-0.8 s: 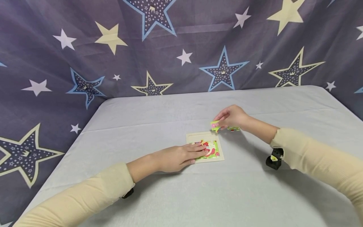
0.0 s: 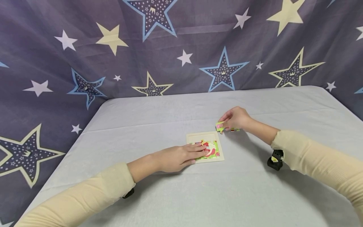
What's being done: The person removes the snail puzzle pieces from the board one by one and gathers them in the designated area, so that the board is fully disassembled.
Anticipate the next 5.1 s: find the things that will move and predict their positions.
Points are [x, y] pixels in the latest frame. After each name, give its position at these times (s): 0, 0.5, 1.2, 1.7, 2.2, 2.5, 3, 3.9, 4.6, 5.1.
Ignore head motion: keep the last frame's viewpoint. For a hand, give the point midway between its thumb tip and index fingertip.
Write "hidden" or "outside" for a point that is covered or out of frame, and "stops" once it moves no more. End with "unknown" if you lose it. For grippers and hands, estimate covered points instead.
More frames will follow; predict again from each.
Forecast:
right hand: [217, 125] [217, 126] [217, 127] [216, 127] [216, 122] [212, 129] [208, 145] [208, 144] [209, 147] [209, 143]

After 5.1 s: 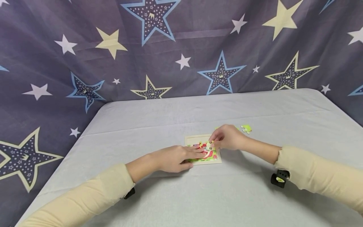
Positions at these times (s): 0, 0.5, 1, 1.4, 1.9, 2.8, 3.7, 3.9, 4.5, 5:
green and white puzzle piece with red tab: [210, 145] [223, 144] [245, 140] [251, 136] stops
right hand: [208, 145] [220, 142] [240, 136] [246, 134] [246, 134] [247, 131] [206, 143] [202, 147] stops

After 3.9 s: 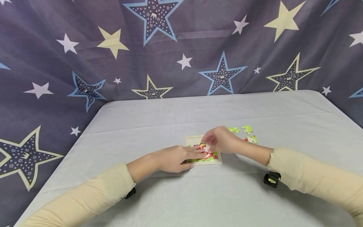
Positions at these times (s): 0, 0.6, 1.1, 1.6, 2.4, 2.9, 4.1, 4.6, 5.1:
red, yellow and white puzzle piece: [202, 146] [203, 147] [204, 147] [204, 147] [200, 145] [201, 144] [232, 141] [236, 139] [237, 140]
right hand: [203, 147] [202, 148] [202, 148] [201, 147] [195, 144] [196, 143] [225, 134] [231, 135] [233, 136]

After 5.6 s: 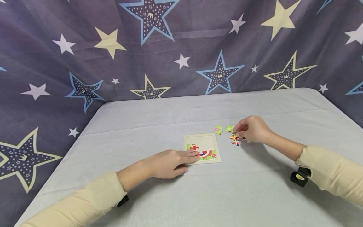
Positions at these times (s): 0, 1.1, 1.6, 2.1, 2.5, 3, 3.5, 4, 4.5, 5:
green and red puzzle piece: [193, 148] [193, 148] [193, 148] [193, 147] [193, 147] [193, 147] [192, 146] [194, 139] [205, 137] [223, 139]
right hand: [232, 133] [195, 150] [195, 152] [193, 146] [193, 145] [192, 145] [191, 143] [194, 135] [204, 135] [218, 137]

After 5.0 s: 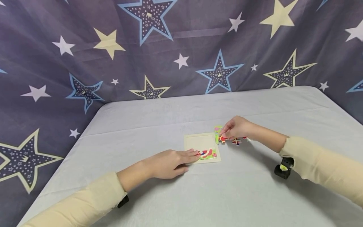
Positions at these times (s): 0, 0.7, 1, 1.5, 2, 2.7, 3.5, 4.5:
green, pink and white puzzle piece: [212, 154] [212, 154] [212, 154] [212, 154] [212, 154] [212, 154] [212, 152] [220, 154]
right hand: [218, 137] [220, 137] [216, 136] [207, 153] [207, 155] [206, 153] [207, 153] [215, 151]

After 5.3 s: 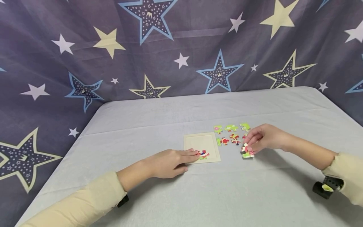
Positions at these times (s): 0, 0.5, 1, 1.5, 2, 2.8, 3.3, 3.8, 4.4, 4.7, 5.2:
green, pink and white puzzle piece: [247, 151] [257, 148] stops
red, blue and green puzzle piece: [203, 154] [203, 154] [203, 154] [203, 154] [203, 154] [202, 155] [200, 155] [200, 155] [205, 151] [213, 147] [229, 142]
right hand: [242, 148] [250, 144] [249, 139] [234, 135] [208, 149] [202, 155] [202, 155] [200, 155] [202, 150] [210, 147] [229, 143]

